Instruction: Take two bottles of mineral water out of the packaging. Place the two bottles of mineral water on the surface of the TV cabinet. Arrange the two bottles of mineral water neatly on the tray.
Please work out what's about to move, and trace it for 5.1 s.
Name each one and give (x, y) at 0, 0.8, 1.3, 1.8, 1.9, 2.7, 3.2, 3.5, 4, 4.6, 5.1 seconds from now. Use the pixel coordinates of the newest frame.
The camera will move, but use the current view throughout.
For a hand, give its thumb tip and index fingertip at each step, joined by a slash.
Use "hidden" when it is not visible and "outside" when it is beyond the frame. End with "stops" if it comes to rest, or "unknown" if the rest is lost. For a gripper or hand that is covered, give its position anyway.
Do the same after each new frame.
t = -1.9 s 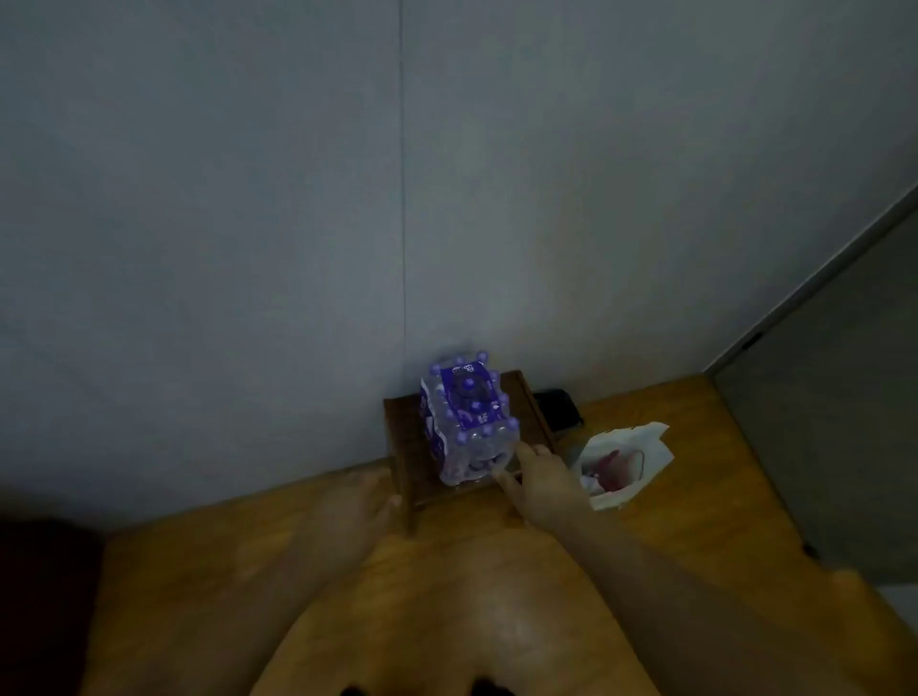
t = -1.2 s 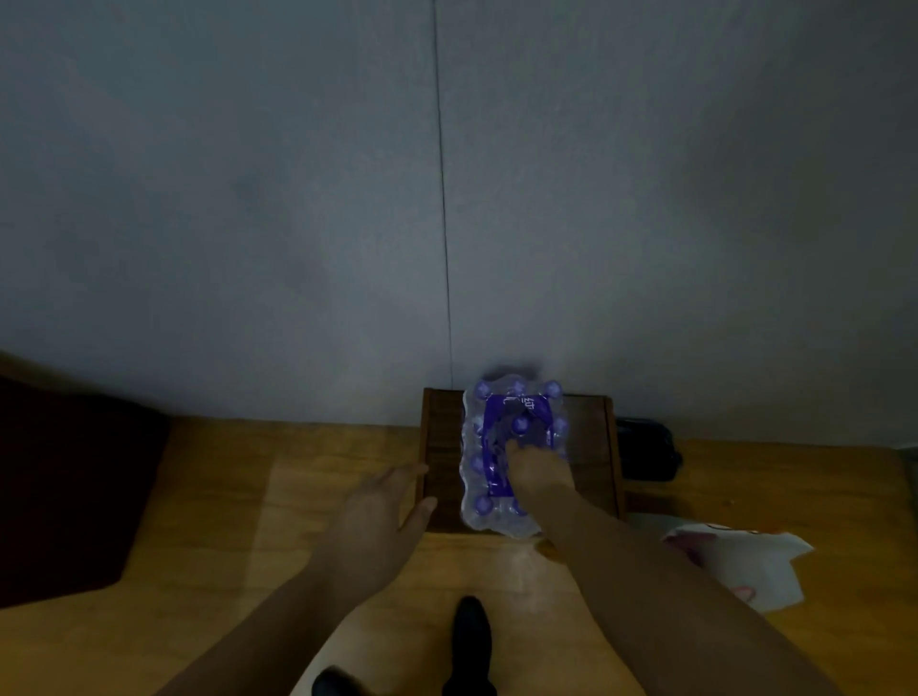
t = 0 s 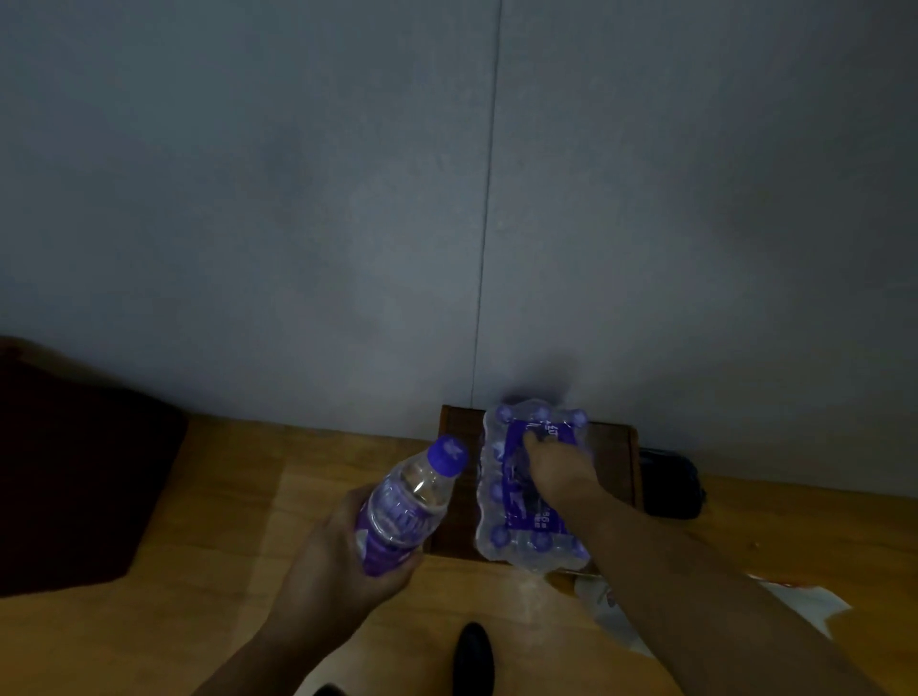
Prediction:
purple-label water bottle: (403, 512) (328, 628) outside hidden hidden hidden outside outside outside outside outside
purple-label water bottle: hidden (477, 577) outside hidden hidden hidden outside outside outside outside outside
left hand: (423, 572)/(395, 487) outside/(377, 582) unknown
right hand: (536, 462)/(533, 436) (512, 423)/(513, 422) unknown

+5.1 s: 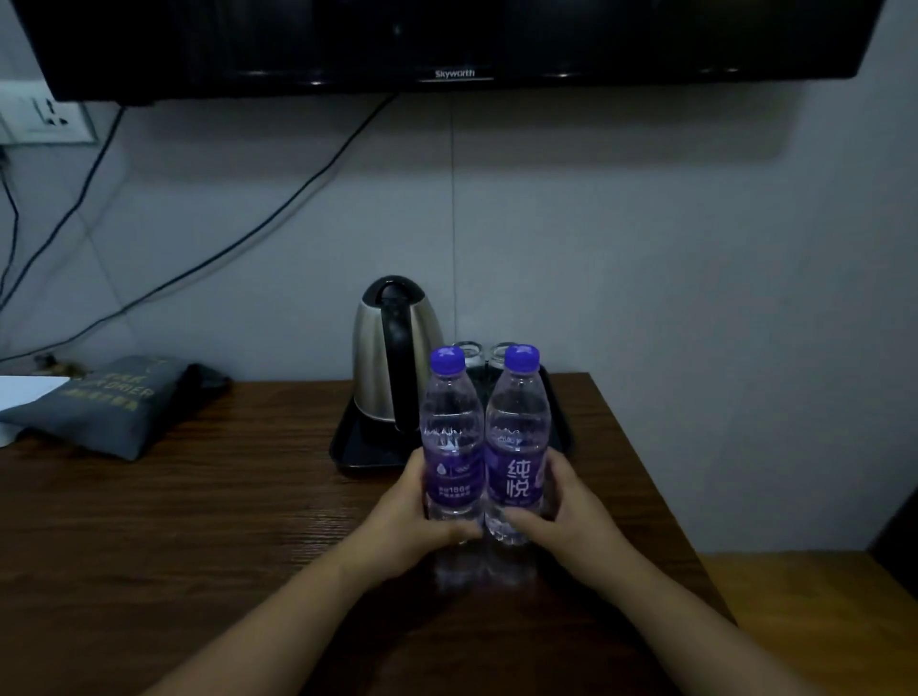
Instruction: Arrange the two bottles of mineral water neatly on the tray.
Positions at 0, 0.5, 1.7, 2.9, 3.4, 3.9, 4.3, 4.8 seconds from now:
purple-label water bottle: (453, 451) (453, 449) (469, 423) (471, 367) stops
purple-label water bottle: (516, 448) (516, 444) (531, 425) (518, 366) stops
left hand: (483, 532)/(461, 445) (486, 517)/(455, 435) (483, 492)/(465, 429) (488, 413)/(463, 377) (488, 408)/(465, 375) stops
right hand: (498, 518)/(518, 443) (488, 507)/(518, 441) (500, 491)/(518, 432) (498, 415)/(517, 378) stops

